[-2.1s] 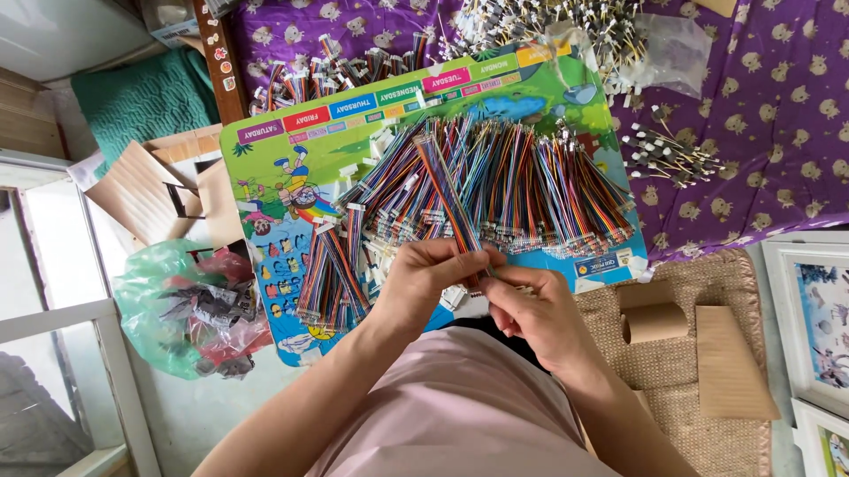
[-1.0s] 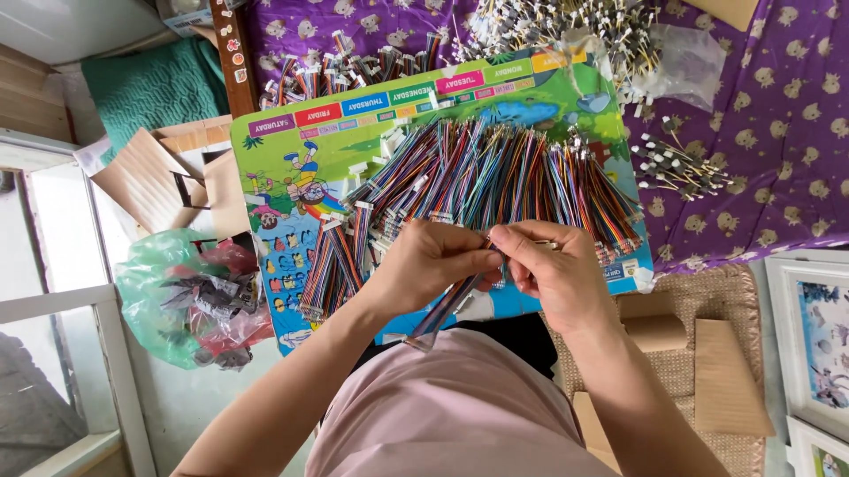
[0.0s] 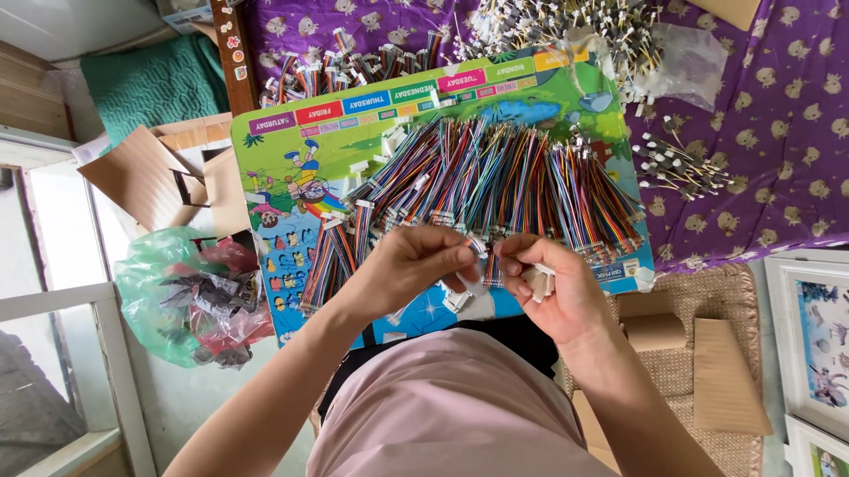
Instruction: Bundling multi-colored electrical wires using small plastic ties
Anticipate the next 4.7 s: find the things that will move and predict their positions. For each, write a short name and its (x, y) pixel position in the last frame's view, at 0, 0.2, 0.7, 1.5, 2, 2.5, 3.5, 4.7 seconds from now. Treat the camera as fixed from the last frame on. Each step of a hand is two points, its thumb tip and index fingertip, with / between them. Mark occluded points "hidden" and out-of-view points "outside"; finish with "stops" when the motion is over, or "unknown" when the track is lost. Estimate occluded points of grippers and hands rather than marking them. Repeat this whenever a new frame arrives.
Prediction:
multi-colored wire bundle: (444, 265) (446, 280) (440, 280) (442, 287) (410, 309) (407, 301) (411, 297) (435, 280)
small white plastic connector: hidden hidden hidden (493, 259) (488, 285) (485, 280) (486, 282) (476, 271)
left hand: (474, 253)/(480, 263) (480, 289)/(481, 299) (479, 282)/(481, 289) (485, 291)/(487, 299) (472, 307)/(473, 308) (476, 300)/(474, 302) (474, 297)/(474, 299) (463, 280)/(449, 298)
right hand: (522, 259)/(506, 243) (513, 261)/(504, 249) (493, 268)/(482, 262) (503, 263)/(494, 245) (497, 283)/(484, 267) (498, 286)/(482, 268) (488, 285)/(484, 274) (476, 276)/(475, 266)

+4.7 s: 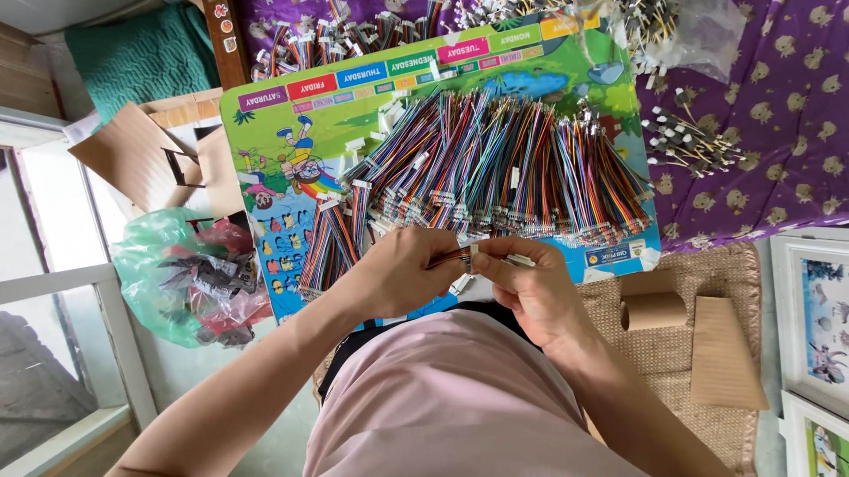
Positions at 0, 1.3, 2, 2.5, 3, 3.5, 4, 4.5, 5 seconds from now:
multi-colored wire bundle: (431, 265) (316, 263) stops
multi-colored wire bundle: hidden hidden (461, 178) (440, 200) (437, 233) (439, 285) (428, 275) (433, 257) (441, 277)
small white plastic connector: (474, 256) (329, 222) stops
left hand: (460, 265)/(446, 283) (476, 241)/(473, 231) (461, 238)/(458, 234) (464, 230)/(473, 234) (420, 157)/(436, 150) (497, 249)/(487, 272) (480, 238)/(476, 251) (458, 254)/(464, 261) (474, 286)/(482, 288)
right hand: (474, 260)/(473, 249) (478, 220)/(465, 239) (466, 260)/(465, 272) (463, 272)/(473, 287) (464, 304)/(469, 314) (492, 218)/(491, 249) (498, 209)/(481, 233) (502, 241)/(481, 221) (484, 267)/(474, 258)

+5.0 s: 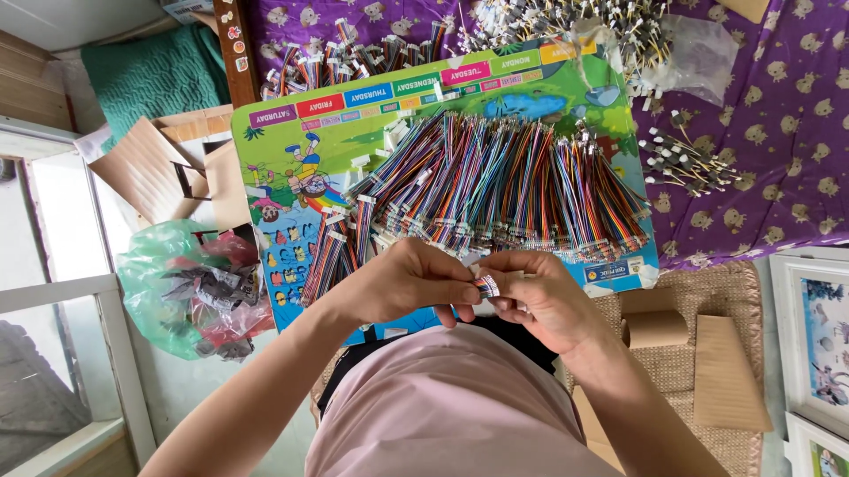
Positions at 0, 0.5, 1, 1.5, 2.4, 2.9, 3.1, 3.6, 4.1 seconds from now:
multi-colored wire bundle: (444, 289) (403, 294) (400, 295) (401, 298) (404, 296) (407, 299) (407, 299) (429, 295) (431, 291)
left hand: (477, 297)/(485, 299) (467, 298)/(468, 300) (466, 298)/(467, 302) (467, 299)/(468, 302) (469, 302)/(472, 303) stops
right hand: (487, 279)/(477, 271) (493, 285)/(479, 272) (496, 286)/(480, 272) (497, 285)/(479, 273) (496, 289)/(481, 278) (492, 285)/(485, 274) (493, 297)/(487, 286) (492, 289)/(490, 280) (493, 284)/(489, 276)

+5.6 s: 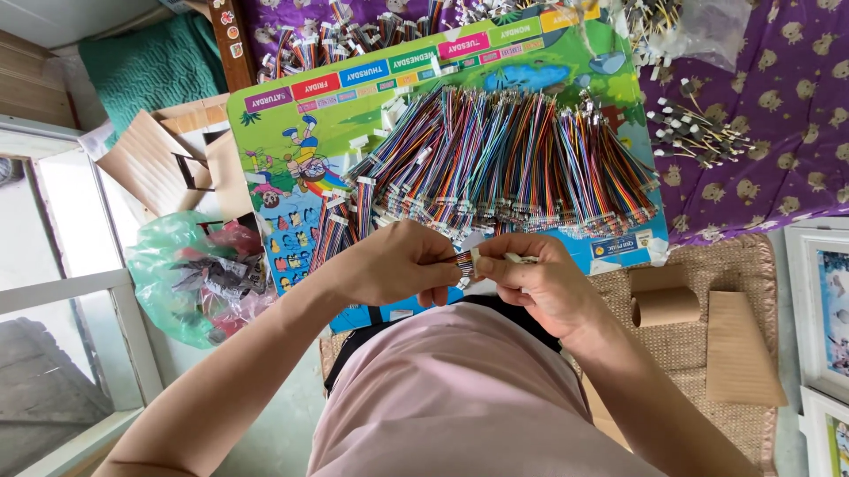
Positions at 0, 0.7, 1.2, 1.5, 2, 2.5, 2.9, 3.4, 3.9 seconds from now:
multi-colored wire bundle: (424, 269) (430, 269) (427, 270) (427, 271) (342, 238) (324, 260) stops
multi-colored wire bundle: hidden hidden hidden hidden (610, 156) (581, 170) (525, 182) (488, 167) (462, 184)
small white plastic connector: (475, 262) (476, 254) (475, 259) (473, 254) (344, 210) (337, 218) stops
left hand: (458, 273)/(448, 294) (466, 266)/(465, 290) (460, 261)/(448, 280) (460, 254)/(445, 275) (361, 221)/(348, 194) (434, 221)/(437, 211) (515, 231)/(532, 216) (497, 248)/(508, 250) (480, 224)/(491, 222)
right hand: (479, 264)/(473, 256) (477, 258)/(478, 252) (476, 264)/(474, 255) (477, 261)/(473, 252) (616, 202)/(621, 199) (588, 216)/(598, 219) (551, 236)/(563, 255) (490, 251)/(484, 256) (468, 270)/(481, 287)

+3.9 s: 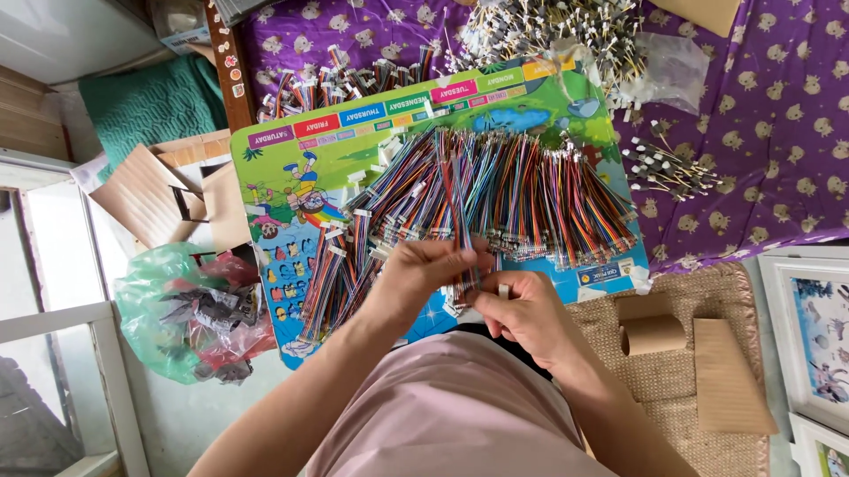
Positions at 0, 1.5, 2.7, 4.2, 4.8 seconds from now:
multi-colored wire bundle: (459, 219) (454, 303) (448, 300) (418, 313) (389, 318)
left hand: (477, 255)/(486, 253) (499, 262)/(488, 285) (498, 257)/(477, 286) (473, 292)/(475, 299) (459, 310)/(459, 314)
right hand: (465, 299)/(478, 315) (499, 237)/(493, 257) (500, 228)/(511, 271) (487, 280)/(482, 266) (489, 292)/(475, 278)

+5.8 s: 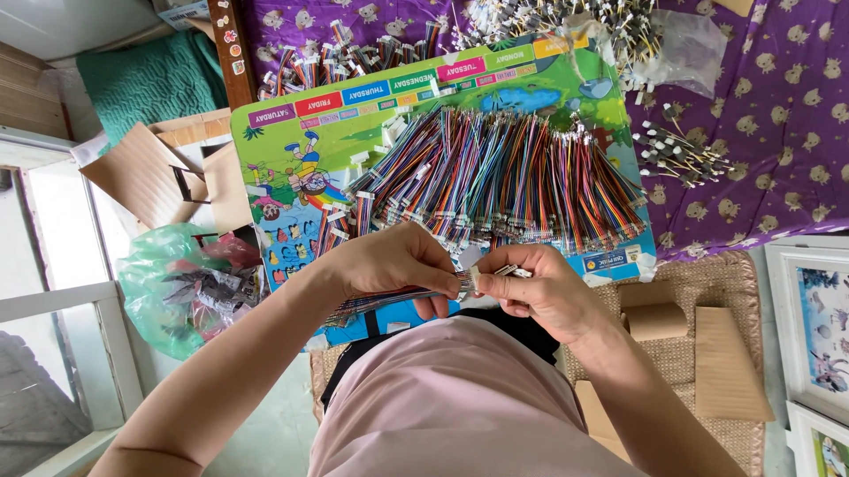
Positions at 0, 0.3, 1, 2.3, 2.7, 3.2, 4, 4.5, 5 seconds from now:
multi-colored wire bundle: (391, 297) (392, 302) (399, 295) hidden (353, 267) stops
multi-colored wire bundle: hidden hidden hidden (560, 197) (501, 227) (472, 188) (448, 236) (453, 273) (454, 283)
small white plastic connector: (474, 280) (470, 275) (469, 273) hidden (377, 231) stops
left hand: (463, 290)/(464, 294) (457, 285)/(457, 295) (457, 280)/(462, 294) (409, 215)/(412, 201) (521, 247)/(536, 259) (503, 259)/(511, 269) (435, 177)/(451, 182) (504, 238)/(489, 259) (504, 247)/(493, 276)
right hand: (476, 284)/(472, 275) (472, 282)/(473, 277) (464, 277)/(465, 272) (564, 242)/(582, 238) (526, 270)/(546, 282) (496, 254)/(494, 279) (465, 291)/(484, 327) (494, 218)/(482, 221) (499, 216)/(491, 231)

